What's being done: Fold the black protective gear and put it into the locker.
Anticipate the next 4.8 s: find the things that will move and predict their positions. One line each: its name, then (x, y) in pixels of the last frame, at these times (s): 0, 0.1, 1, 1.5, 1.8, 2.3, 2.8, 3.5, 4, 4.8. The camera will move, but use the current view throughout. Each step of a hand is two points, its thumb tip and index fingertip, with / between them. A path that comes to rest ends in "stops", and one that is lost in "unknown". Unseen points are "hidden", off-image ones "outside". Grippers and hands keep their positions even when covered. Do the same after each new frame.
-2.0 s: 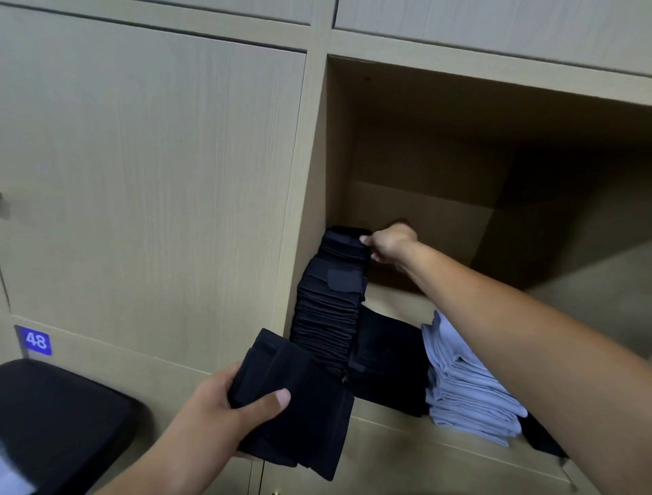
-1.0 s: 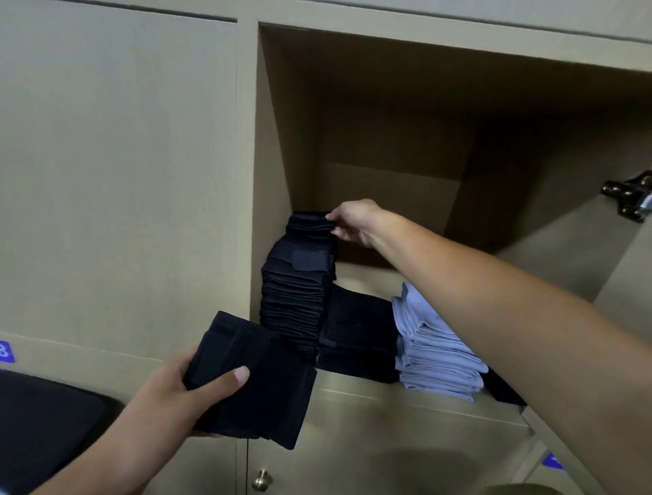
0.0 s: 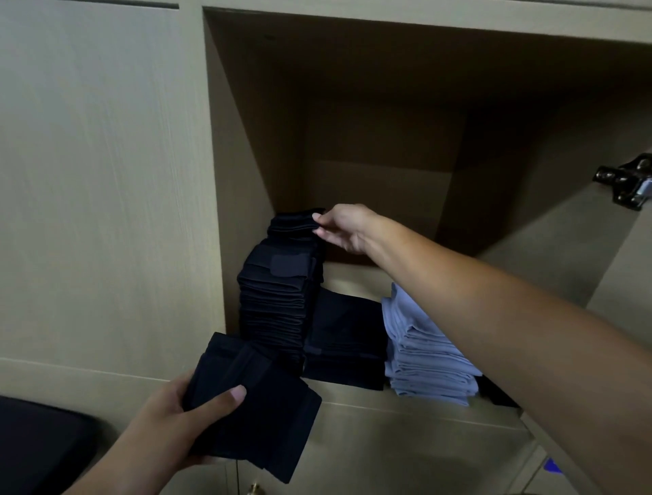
black wrist wrap with velcro tab: (263, 412) (263, 413) (251, 398) (233, 399) (225, 382) (179, 441) (203, 451) (232, 412) (302, 257) (271, 251)
black wrist wrap with velcro tab: hidden hidden hidden hidden (165, 418) (135, 408) (159, 383) (177, 354) (185, 389) (200, 402)
left hand: (238, 476)/(266, 387) (239, 470)/(264, 386) (227, 382)/(230, 367) (198, 367)/(219, 371) (165, 385)/(189, 397) (163, 407)/(187, 405) (179, 425)/(196, 398) (164, 370)/(187, 359) (170, 379)/(191, 371) (183, 386)/(209, 378)
right hand: (316, 223)/(317, 222) (316, 225)/(319, 221) (307, 252)/(307, 264) (247, 388)/(252, 363) (239, 386)/(243, 367) (212, 399)/(209, 401) (225, 414)/(196, 379) (237, 371)/(251, 380) (325, 254)/(333, 251) (290, 255)/(282, 238)

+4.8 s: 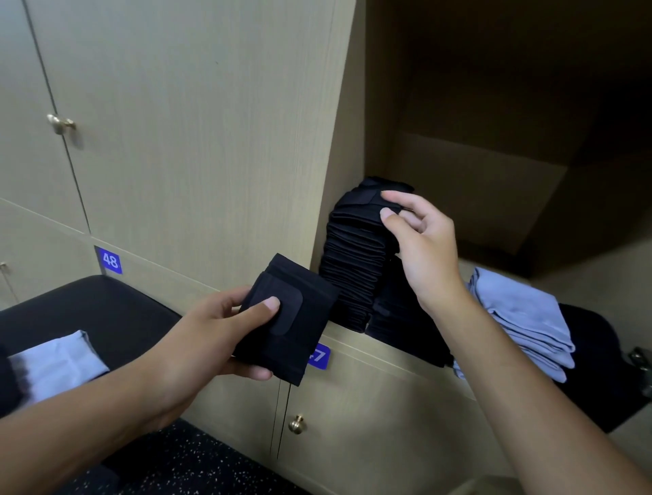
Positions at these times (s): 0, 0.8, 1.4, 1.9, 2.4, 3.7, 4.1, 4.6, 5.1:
black wrist wrap with velcro tab: (285, 318) (284, 315) (283, 277) (308, 266) (371, 252) (406, 171) (395, 175) (388, 178) (386, 184)
left hand: (275, 301)/(294, 301) (274, 297)/(293, 298) (267, 274)/(283, 263) (280, 264)/(301, 261) (298, 246)/(305, 242) (352, 286)/(340, 270) (352, 299)/(340, 275) stops
right hand: (382, 211)/(378, 193) (384, 213)/(377, 205) (363, 237)/(359, 235) (332, 263)/(354, 288) (398, 211)/(375, 224) (421, 170)/(425, 173) (417, 181)/(418, 180) (410, 179)/(409, 180) (407, 185)/(406, 187)

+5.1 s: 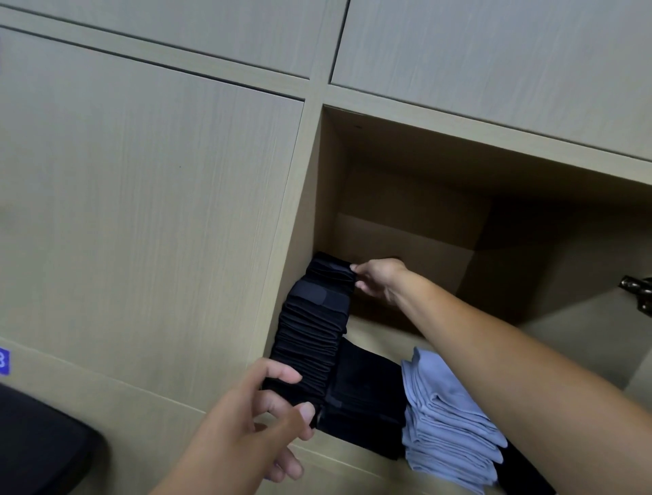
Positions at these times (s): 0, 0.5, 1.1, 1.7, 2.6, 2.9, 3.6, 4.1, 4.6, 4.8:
left hand: (309, 407)/(295, 380) (239, 400)/(237, 381) outside unknown
right hand: (352, 269)/(350, 270) (348, 255)/(349, 254) outside unknown

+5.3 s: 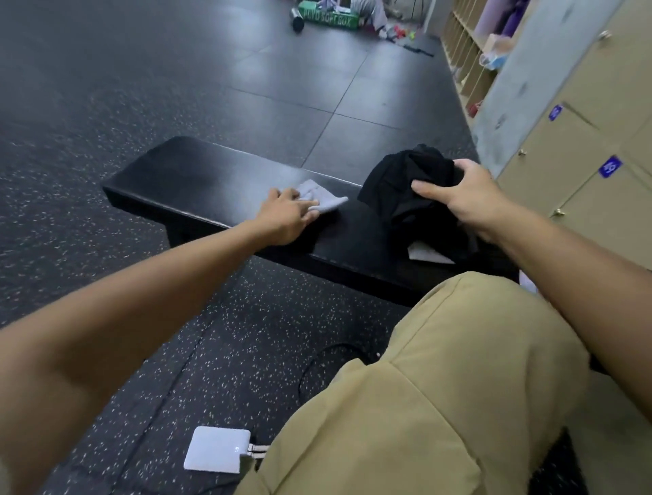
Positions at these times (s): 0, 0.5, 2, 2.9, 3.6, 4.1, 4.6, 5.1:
bundle of black sleeves: (413, 196) (476, 217) outside outside outside outside outside outside
folded light gray sleeve: (317, 199) (390, 217) hidden hidden hidden hidden hidden hidden
left hand: (316, 211)/(316, 203) (398, 232)/(391, 230) outside outside outside outside outside outside
right hand: (409, 182)/(430, 168) (478, 195)/(505, 186) outside outside unknown

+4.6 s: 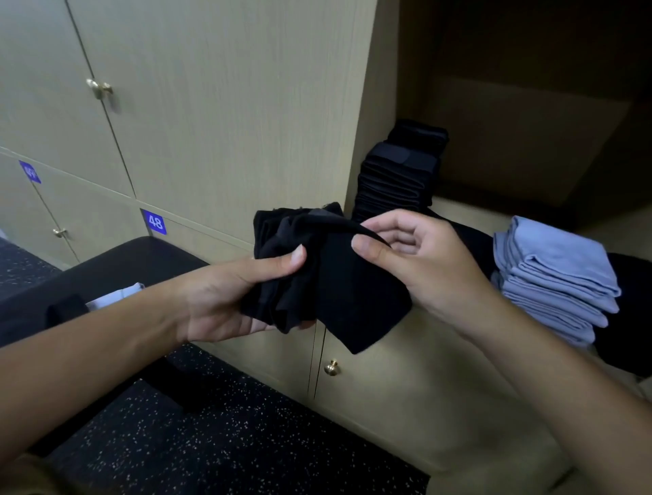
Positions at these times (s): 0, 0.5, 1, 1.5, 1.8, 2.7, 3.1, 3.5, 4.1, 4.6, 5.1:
bundle of black sleeves: (285, 265) (219, 244) (176, 266) (168, 275) (146, 263) stops
black elastic sleeve: (357, 281) (308, 286) (319, 300) (313, 305) (302, 310) (288, 395) (285, 387) (281, 372) (294, 353) (299, 341) (317, 312)
left hand: (312, 265)/(334, 271) (240, 246)/(252, 253) (185, 272)/(149, 257) (193, 257)/(165, 227) (274, 277)/(269, 294) (236, 375)/(234, 363) (203, 382)/(215, 373) (239, 350)/(241, 354) (297, 330)/(294, 336) (287, 276)/(305, 318) (293, 295)/(299, 284)
right hand: (355, 246)/(356, 233) (333, 230)/(329, 245) (308, 235)/(306, 255) (298, 241)/(294, 259) (286, 246)/(285, 266) (316, 376)/(326, 379) (345, 389)/(338, 374) (313, 360)/(318, 351) (305, 325)/(305, 338) (287, 326)/(301, 326) (339, 299)/(328, 291)

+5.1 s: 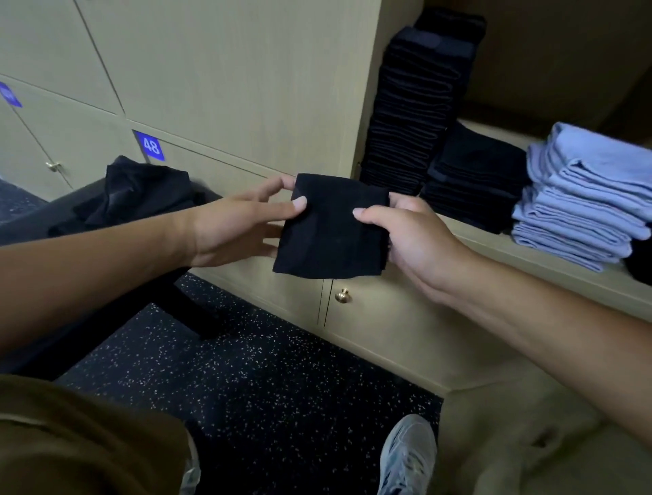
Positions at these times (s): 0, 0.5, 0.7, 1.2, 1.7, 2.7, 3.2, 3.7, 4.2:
black elastic sleeve: (332, 227) (324, 241) (302, 238) (324, 241) (369, 232) (496, 144) (489, 109) (517, 114) (505, 122)
left hand: (306, 206)/(312, 198) (297, 226)/(278, 218) (286, 215)/(263, 199) (331, 222)/(344, 177) (367, 202)/(365, 210) (511, 72)/(476, 97) (494, 36)/(485, 52) (474, 101)/(473, 103) (481, 174)/(487, 128)
right hand: (356, 213)/(345, 204) (344, 215)/(329, 212) (332, 231)/(323, 224) (339, 210)/(346, 204) (396, 163)/(397, 165) (522, 108)/(527, 77) (513, 139)/(496, 112) (569, 103)/(576, 94) (542, 93)/(519, 79)

